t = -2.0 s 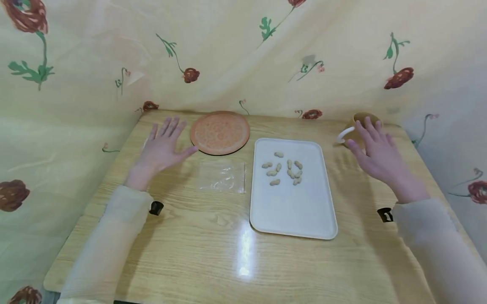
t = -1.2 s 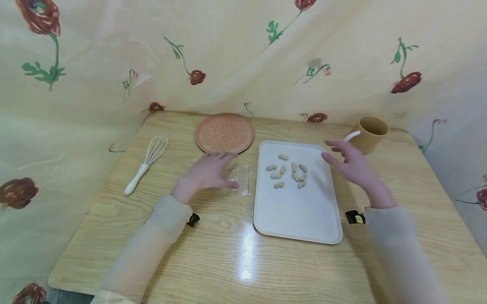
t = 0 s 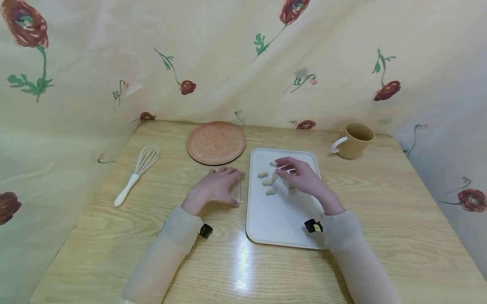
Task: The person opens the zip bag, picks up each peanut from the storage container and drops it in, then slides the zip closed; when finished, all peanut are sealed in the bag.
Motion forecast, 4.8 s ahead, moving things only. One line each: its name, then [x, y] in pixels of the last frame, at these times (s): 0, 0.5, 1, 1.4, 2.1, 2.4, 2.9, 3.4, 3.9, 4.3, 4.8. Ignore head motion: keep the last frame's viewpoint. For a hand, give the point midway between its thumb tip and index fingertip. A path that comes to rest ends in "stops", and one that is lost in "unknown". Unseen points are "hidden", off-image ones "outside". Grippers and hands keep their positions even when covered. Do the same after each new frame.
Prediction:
clear zip bag: [231, 190] [232, 189] [237, 187] [239, 186] [243, 187] [242, 186] [239, 189] stops
left hand: [250, 189] [250, 190] [258, 184] [260, 183] [264, 184] [263, 182] [252, 177] [254, 179] [249, 184] [249, 184] [246, 187]
right hand: [284, 166] [278, 172] [270, 177] [263, 180] [261, 185] [261, 187] [261, 187] [258, 185] [253, 189] stops

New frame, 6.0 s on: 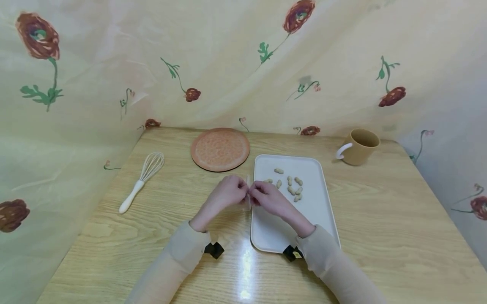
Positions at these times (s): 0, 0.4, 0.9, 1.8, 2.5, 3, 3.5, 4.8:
left hand: [254, 192] [251, 194] [247, 193] [241, 195] [240, 192] [246, 185] [258, 195] [257, 190]
right hand: [258, 194] [258, 195] [261, 194] [267, 196] [268, 195] [269, 195] [268, 195] [283, 181]

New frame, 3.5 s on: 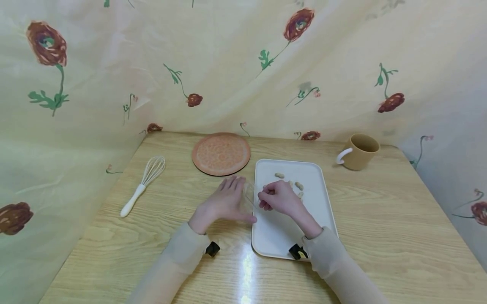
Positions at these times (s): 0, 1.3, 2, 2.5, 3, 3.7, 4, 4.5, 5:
peanut in shell: [299, 186] [299, 186] [299, 186] [299, 185] [298, 184] [280, 180] [267, 186] [255, 195] hidden
right hand: [268, 199] [284, 185] [309, 182] [307, 186] [309, 185] [291, 183] [279, 188] [267, 197] [266, 198]

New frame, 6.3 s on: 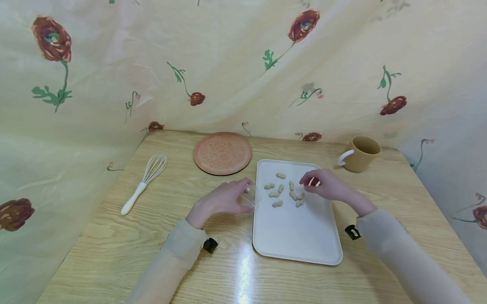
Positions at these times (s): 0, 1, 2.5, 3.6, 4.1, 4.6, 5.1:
peanut in shell: [301, 196] [300, 196] [271, 187] [252, 197] hidden hidden hidden
right hand: [311, 187] [309, 195] [282, 189] [263, 201] [268, 198] [287, 189] [309, 195]

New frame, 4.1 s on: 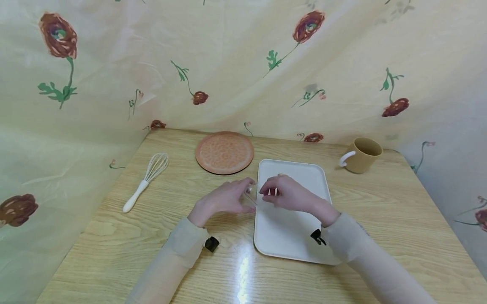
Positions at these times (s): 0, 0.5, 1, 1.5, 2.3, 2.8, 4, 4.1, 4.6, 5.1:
peanut in shell: [301, 203] [301, 203] [301, 203] [300, 204] [301, 203] [293, 193] [252, 198] [252, 198] hidden hidden
right hand: [270, 197] [290, 189] [311, 196] [310, 203] [311, 204] [303, 196] [265, 200] [265, 200] [266, 200] [278, 192]

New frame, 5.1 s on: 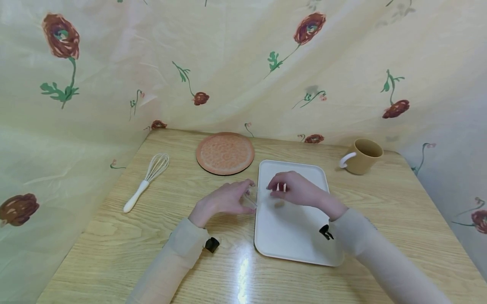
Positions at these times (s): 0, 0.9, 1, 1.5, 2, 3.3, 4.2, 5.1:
peanut in shell: [295, 197] [295, 197] [295, 197] [294, 196] [294, 196] [268, 192] [252, 200] hidden
right hand: [278, 193] [305, 196] [305, 198] [303, 199] [304, 199] [279, 195] [263, 201] [286, 183]

